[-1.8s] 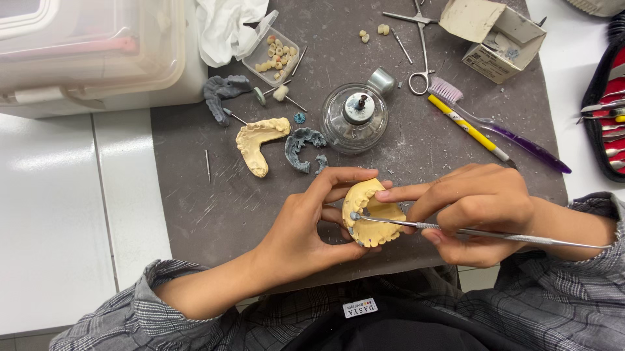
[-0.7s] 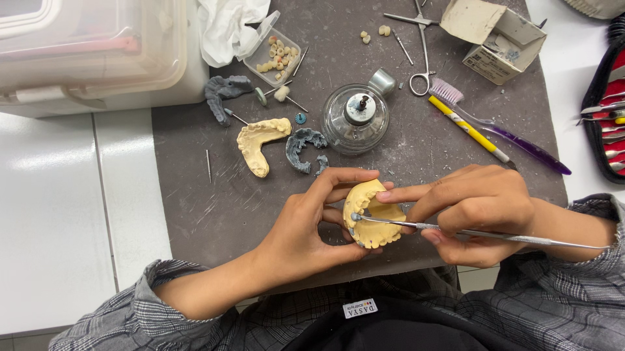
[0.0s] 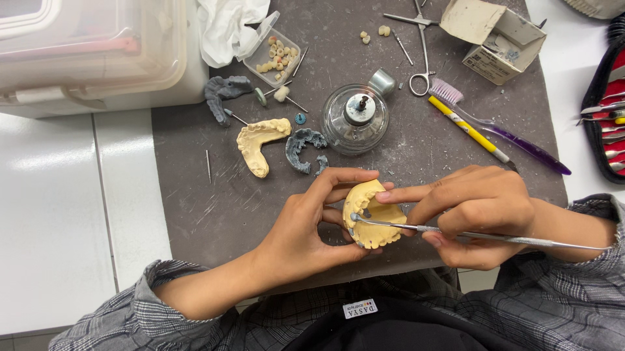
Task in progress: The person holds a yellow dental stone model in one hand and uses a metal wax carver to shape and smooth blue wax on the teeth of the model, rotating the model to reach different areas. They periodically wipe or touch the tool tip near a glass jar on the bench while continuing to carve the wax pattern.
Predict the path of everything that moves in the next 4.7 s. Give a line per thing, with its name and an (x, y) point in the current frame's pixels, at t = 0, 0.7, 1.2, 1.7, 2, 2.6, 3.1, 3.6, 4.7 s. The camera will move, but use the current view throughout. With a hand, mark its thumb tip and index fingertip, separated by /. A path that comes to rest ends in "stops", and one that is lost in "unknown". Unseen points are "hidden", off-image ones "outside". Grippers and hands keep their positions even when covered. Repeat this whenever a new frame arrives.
yellow dental model with blue wax: (372, 214) (377, 218) (373, 206) (355, 200) (346, 200) (336, 202) (334, 210) (335, 216) (336, 223)
metal wax carver: (483, 236) (491, 224) (488, 233) (499, 204) (476, 173) (483, 182) (481, 184) (479, 186) (463, 155)
left hand: (373, 251)/(370, 174) (372, 265)/(383, 182) (363, 240)/(381, 165) (322, 201)/(384, 165) (308, 192)/(381, 180) (340, 205)/(378, 196) (352, 210)/(375, 211) (352, 221)/(375, 218) (356, 226)/(376, 231)
right hand: (429, 228)/(452, 228) (437, 214)/(453, 216) (437, 225)/(464, 221) (479, 194)/(509, 179) (454, 164)/(462, 146) (452, 167)/(474, 149) (451, 170)/(471, 155) (451, 174)/(467, 160) (439, 146)/(450, 128)

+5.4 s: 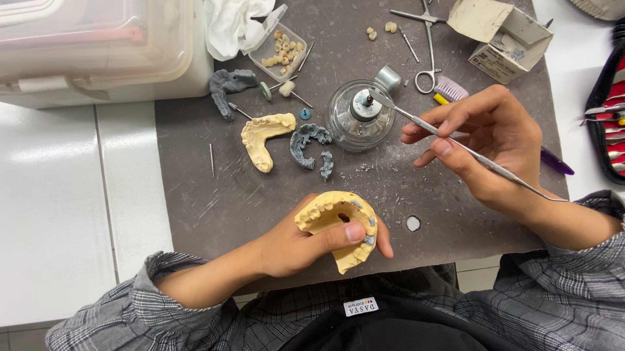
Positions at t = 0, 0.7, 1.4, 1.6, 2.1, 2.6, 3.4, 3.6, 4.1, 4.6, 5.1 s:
yellow dental model with blue wax: (340, 226) (352, 226) (352, 225) (351, 226) (350, 226) (351, 226) (351, 224) (351, 224) (352, 223) (352, 223) (364, 219)
metal wax carver: (465, 150) (511, 203) (511, 244) (512, 245) (512, 246) (512, 244) (513, 241) (513, 241) (513, 240) (513, 239) (504, 229)
left hand: (361, 231)/(378, 240) (371, 226)/(390, 237) (371, 229)/(388, 234) (372, 230)/(386, 233) (371, 229)/(386, 233) (371, 228)/(386, 234) (372, 227)/(385, 235) (372, 227)/(386, 235) (372, 226)/(385, 232) (373, 226)/(386, 232) (382, 224)/(398, 227)
right hand: (438, 141)/(449, 123) (470, 218)/(474, 194) (450, 240)/(456, 248) (453, 240)/(472, 237) (455, 240)/(492, 231) (455, 240)/(492, 232) (454, 237)/(490, 232) (455, 238)/(487, 229) (449, 235)/(486, 232) (449, 235)/(485, 233) (464, 226)/(494, 218)

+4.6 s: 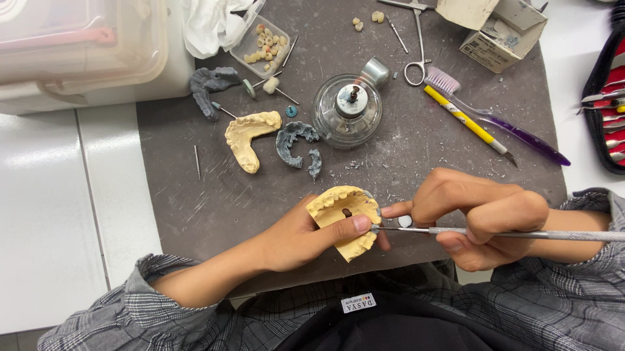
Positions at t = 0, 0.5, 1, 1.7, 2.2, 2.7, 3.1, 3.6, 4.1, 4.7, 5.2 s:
yellow dental model with blue wax: (346, 219) (358, 215) (365, 212) (357, 215) (348, 217) stops
metal wax carver: (508, 233) (498, 223) (499, 212) (503, 218) (507, 224) (508, 226) (510, 229) (510, 234) (510, 231) stops
left hand: (366, 222)/(380, 227) (375, 219)/(393, 221) (383, 216)/(401, 216) (375, 219)/(391, 222) (367, 220)/(383, 221) stops
right hand: (443, 231)/(480, 227) (458, 220)/(489, 211) (467, 213)/(476, 219) (459, 215)/(490, 204) (445, 224)/(484, 222) (447, 225)/(485, 225) (445, 225)/(477, 225) (444, 226)/(486, 225) (444, 226)/(484, 228) stops

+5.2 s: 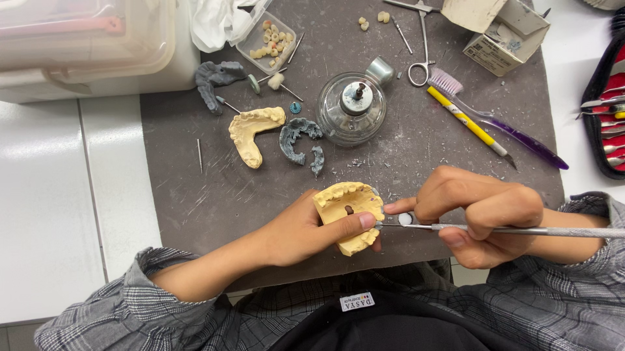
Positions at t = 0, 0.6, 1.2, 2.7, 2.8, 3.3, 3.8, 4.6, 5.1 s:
yellow dental model with blue wax: (349, 215) (349, 214) (348, 216) (359, 205) (364, 212) (362, 219) (366, 228) (336, 188) (330, 183)
metal wax carver: (508, 230) (507, 228) (509, 222) (508, 216) (509, 217) (498, 238) (477, 212) (474, 169) (462, 149)
left hand: (368, 220)/(379, 221) (368, 219)/(381, 218) (368, 221)/(378, 218) (364, 250)/(381, 183) (367, 272)/(386, 180) (369, 275)/(389, 182) (364, 285)/(394, 205) (311, 204)/(359, 139) (308, 205)/(348, 143)
right hand: (443, 225)/(479, 228) (440, 224)/(476, 226) (448, 225)/(486, 224) (470, 220)/(492, 198) (480, 218)/(520, 195) (441, 232)/(460, 224) (420, 215)/(435, 193) (436, 157)/(454, 143) (434, 138)/(440, 118)

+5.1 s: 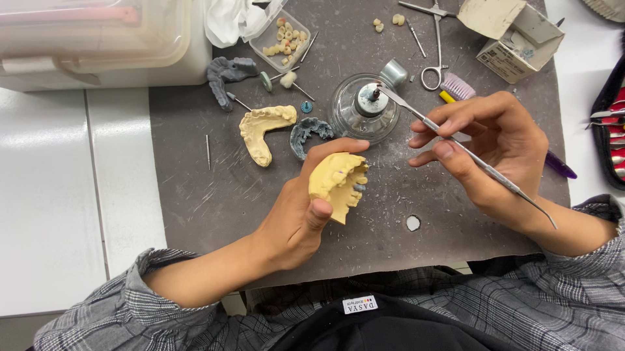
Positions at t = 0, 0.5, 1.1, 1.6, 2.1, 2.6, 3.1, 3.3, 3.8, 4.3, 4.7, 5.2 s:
yellow dental model with blue wax: (338, 184) (342, 185) (354, 195) stops
metal wax carver: (471, 155) (497, 201) (495, 235) (494, 235) (489, 234) (490, 236) (486, 241) (486, 242) (484, 245) (492, 240) (490, 242) (500, 238)
left hand: (317, 206)/(356, 145) (328, 197)/(361, 146) (351, 206)/(371, 151) (351, 211)/(369, 152) (350, 214)/(371, 156) (352, 217)/(370, 160) (354, 217)/(370, 158) (352, 218)/(368, 159) (351, 209)/(367, 159) (324, 190)/(375, 165) (328, 201)/(373, 163) (326, 190)/(378, 170)
right hand: (442, 142)/(450, 123) (450, 182)/(467, 173) (427, 219)/(458, 219) (427, 218)/(454, 218) (424, 221)/(449, 222) (425, 223)/(454, 223) (418, 225)/(448, 225) (421, 226)/(451, 226) (423, 228)/(446, 227) (438, 222)/(469, 222) (431, 216)/(455, 223) (449, 216)/(470, 225)

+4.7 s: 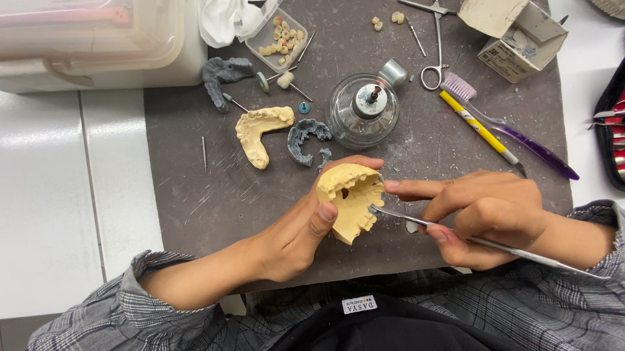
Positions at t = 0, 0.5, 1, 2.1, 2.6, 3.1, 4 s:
yellow dental model with blue wax: (351, 200) (350, 199) (350, 199) (366, 192) (370, 196) (367, 200) (364, 200)
metal wax carver: (490, 244) (500, 240) (492, 243) (503, 119) (534, 134) (517, 94) (508, 76)
left hand: (326, 203)/(372, 163) (324, 192)/(377, 171) (330, 175)/(390, 187) (337, 233)/(381, 149) (356, 234)/(376, 153) (369, 249)/(361, 170) (371, 252)/(382, 160)
right hand: (430, 218)/(454, 225) (449, 217)/(470, 227) (455, 229)/(471, 227) (481, 174)/(588, 31) (532, 152)/(498, 140) (580, 92)/(530, 99) (543, 77)/(508, 86)

